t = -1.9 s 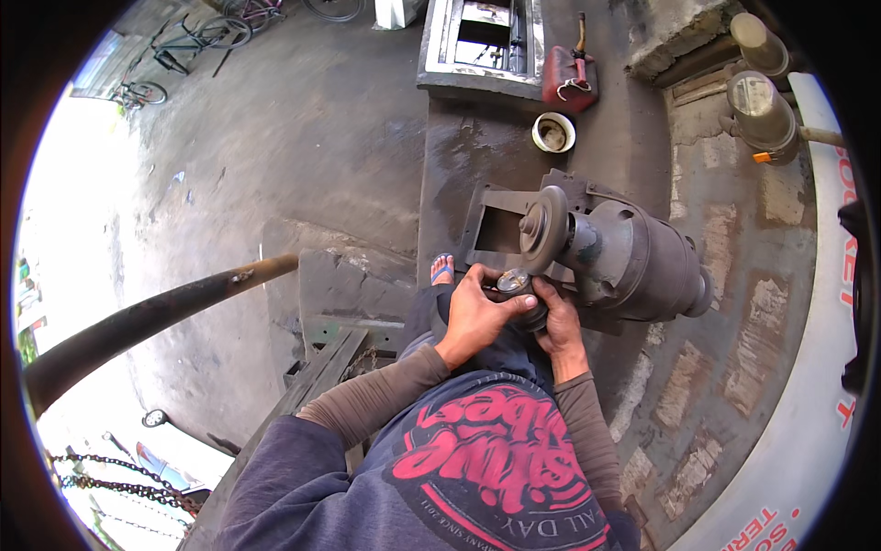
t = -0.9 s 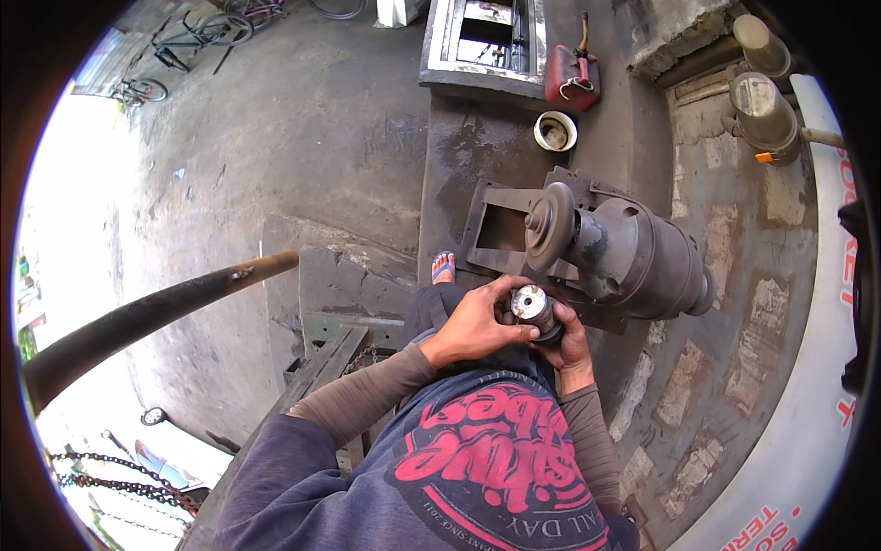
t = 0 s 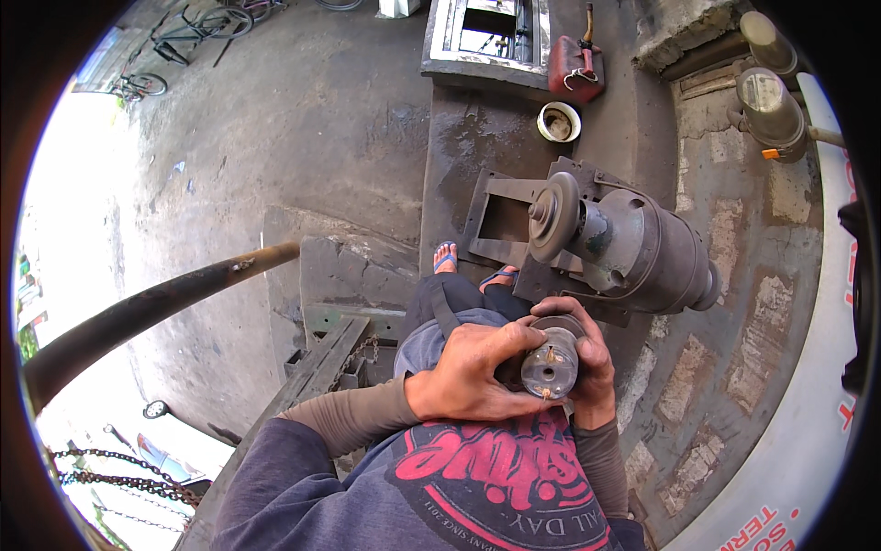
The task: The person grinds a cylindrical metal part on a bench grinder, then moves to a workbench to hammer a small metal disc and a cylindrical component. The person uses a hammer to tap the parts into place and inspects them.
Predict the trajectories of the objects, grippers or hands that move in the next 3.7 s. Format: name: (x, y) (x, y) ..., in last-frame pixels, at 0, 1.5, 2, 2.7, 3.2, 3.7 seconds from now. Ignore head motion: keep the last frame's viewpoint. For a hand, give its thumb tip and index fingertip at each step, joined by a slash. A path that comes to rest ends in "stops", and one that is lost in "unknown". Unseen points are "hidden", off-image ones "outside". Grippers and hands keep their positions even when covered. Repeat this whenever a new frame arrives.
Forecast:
cylindrical metal part with grooved pulley end: (551, 361) (540, 292) (544, 292) stops
left hand: (549, 402)/(546, 340) (538, 288)/(527, 264) (542, 284)/(528, 260) (546, 285)/(530, 270) stops
right hand: (586, 345)/(540, 304) (568, 271)/(534, 284) stops

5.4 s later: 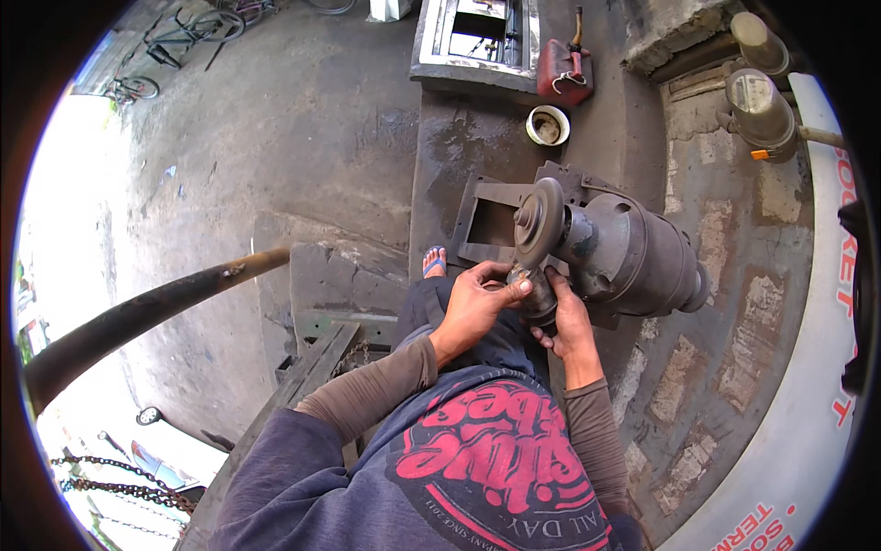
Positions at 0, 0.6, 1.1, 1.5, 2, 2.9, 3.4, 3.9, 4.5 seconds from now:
left hand: (528, 283)/(520, 271) (528, 277)/(517, 264) (533, 285)/(519, 265) (532, 290)/(520, 267) (531, 293)/(520, 271) (529, 287)/(518, 271) (527, 276)/(513, 267) (521, 282)/(507, 268) (513, 310)/(516, 273)
right hand: (556, 267)/(529, 290) (555, 261)/(529, 276) (558, 265)/(532, 284) (559, 266)/(533, 286) (559, 270)/(533, 285) (555, 268)/(528, 288) (550, 259)/(521, 275) (544, 262)/(514, 280) (533, 310)/(546, 290)

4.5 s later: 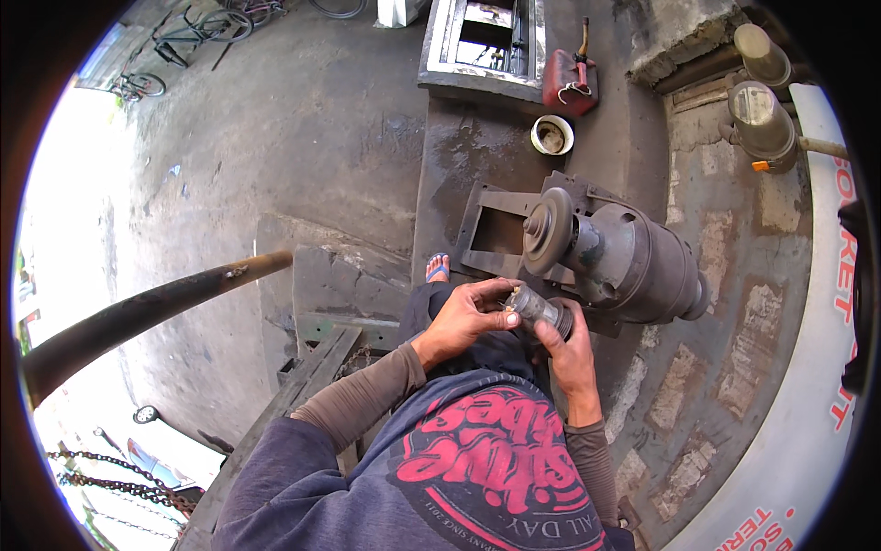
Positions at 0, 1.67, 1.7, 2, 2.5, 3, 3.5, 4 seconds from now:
left hand: (519, 323)/(521, 286) (518, 299)/(515, 284) (517, 302)/(515, 283) (518, 294)/(518, 278) (520, 285)/(513, 275) (522, 291)/(513, 279) (523, 303)/(518, 280) (520, 304)/(515, 284)
right hand: (539, 322)/(551, 303) (542, 300)/(535, 290) (543, 300)/(535, 290) (546, 286)/(527, 286) (549, 272)/(521, 278) (551, 278)/(523, 284) (555, 282)/(530, 288) (528, 319)/(535, 289)

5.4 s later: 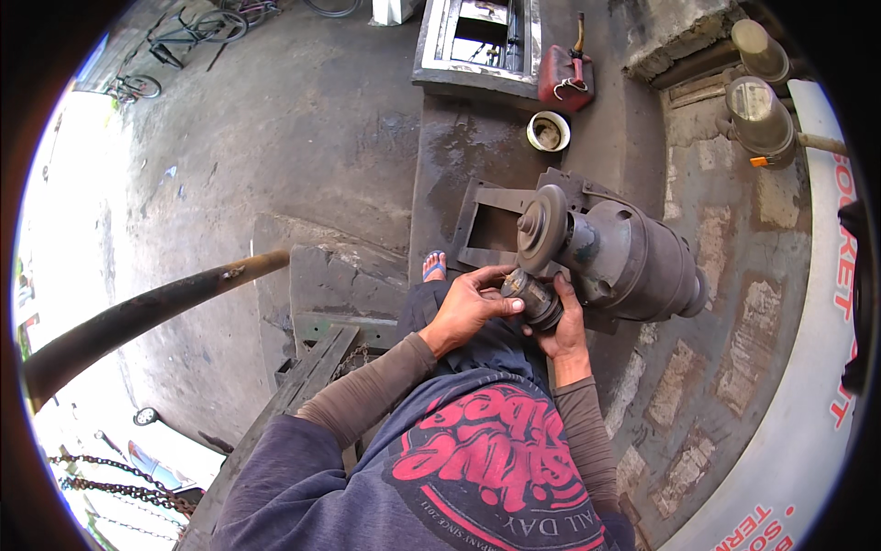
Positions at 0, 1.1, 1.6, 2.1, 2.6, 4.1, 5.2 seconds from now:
cylindrical metal part with grooved pulley end: (531, 299) (535, 297) (535, 298) (535, 300) (535, 299) (536, 301) (528, 354)
left hand: (521, 302)/(515, 272) (531, 286)/(506, 279) (533, 296)/(510, 280) (534, 301)/(515, 280) (535, 295)/(507, 282) (538, 302)/(516, 284) (506, 379)/(531, 314)
right hand: (564, 274)/(535, 277) (563, 267)/(522, 284) (565, 272)/(528, 287) (564, 280)/(530, 287) (563, 273)/(525, 292) (565, 279)/(524, 293) (595, 306)/(582, 307)

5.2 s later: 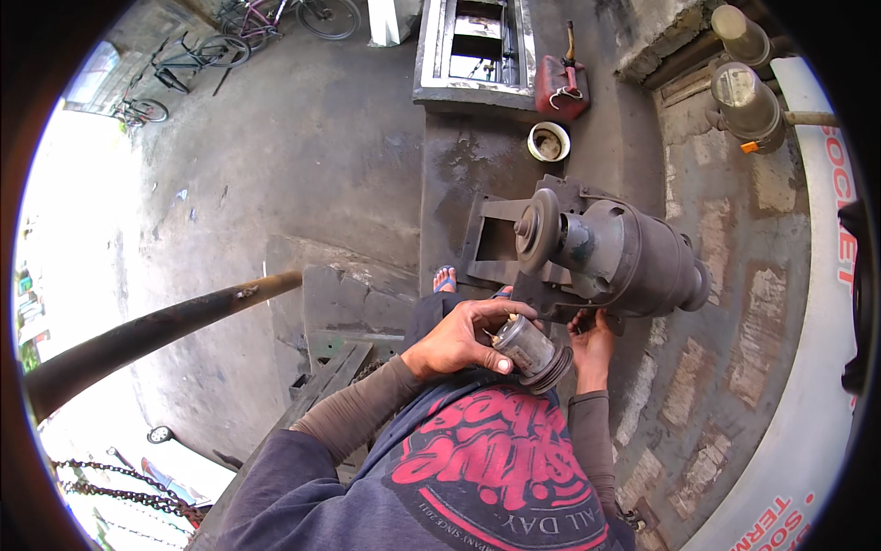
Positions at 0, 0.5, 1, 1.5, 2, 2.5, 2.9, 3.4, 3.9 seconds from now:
cylindrical metal part with grooved pulley end: (531, 353) (536, 359) (570, 416) (593, 477) outside outside outside outside outside
left hand: (510, 377)/(533, 314) (521, 388)/(541, 328) (558, 442)/(589, 398) (588, 502)/(577, 474) outside outside outside outside outside
right hand: (602, 310)/(589, 311) (594, 320)/(587, 310) (554, 408)/(585, 368) (583, 466)/(603, 459) (508, 550)/outside outside outside outside outside

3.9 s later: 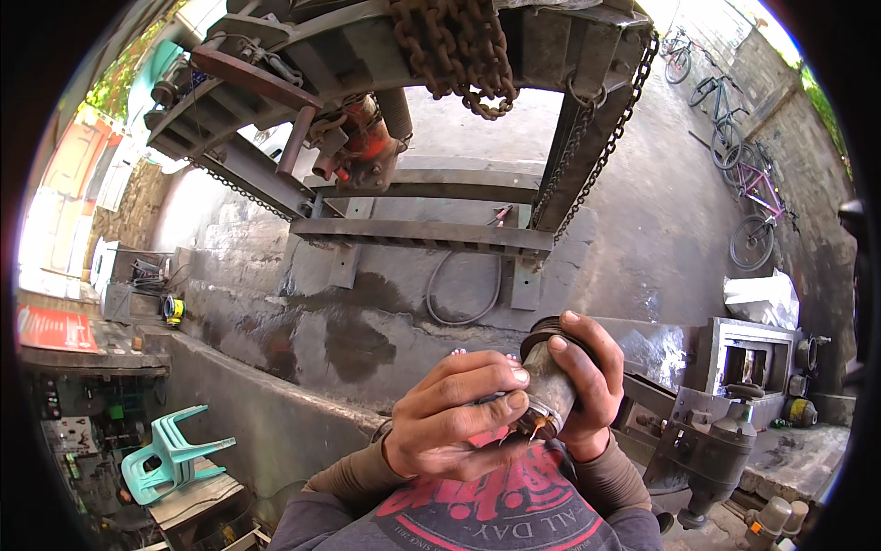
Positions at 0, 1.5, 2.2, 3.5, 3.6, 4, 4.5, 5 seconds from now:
cylindrical metal part with grooved pulley end: (548, 384) (222, 394) (158, 401) (112, 417) (106, 412) (99, 407) (97, 410) (100, 450)
left hand: (530, 439)/(526, 399) (239, 422)/(195, 385) (153, 411)/(153, 407) (112, 423)/(113, 413) (107, 417)/(108, 407) (97, 413)/(99, 404) (93, 418)/(95, 415) (95, 448)/(100, 457)
right hand: (518, 375)/(550, 341) (238, 421)/(236, 398) (168, 418)/(173, 411) (114, 427)/(114, 422) (107, 420)/(107, 417) (102, 412)/(103, 410) (103, 412)/(105, 411) (103, 446)/(105, 450)

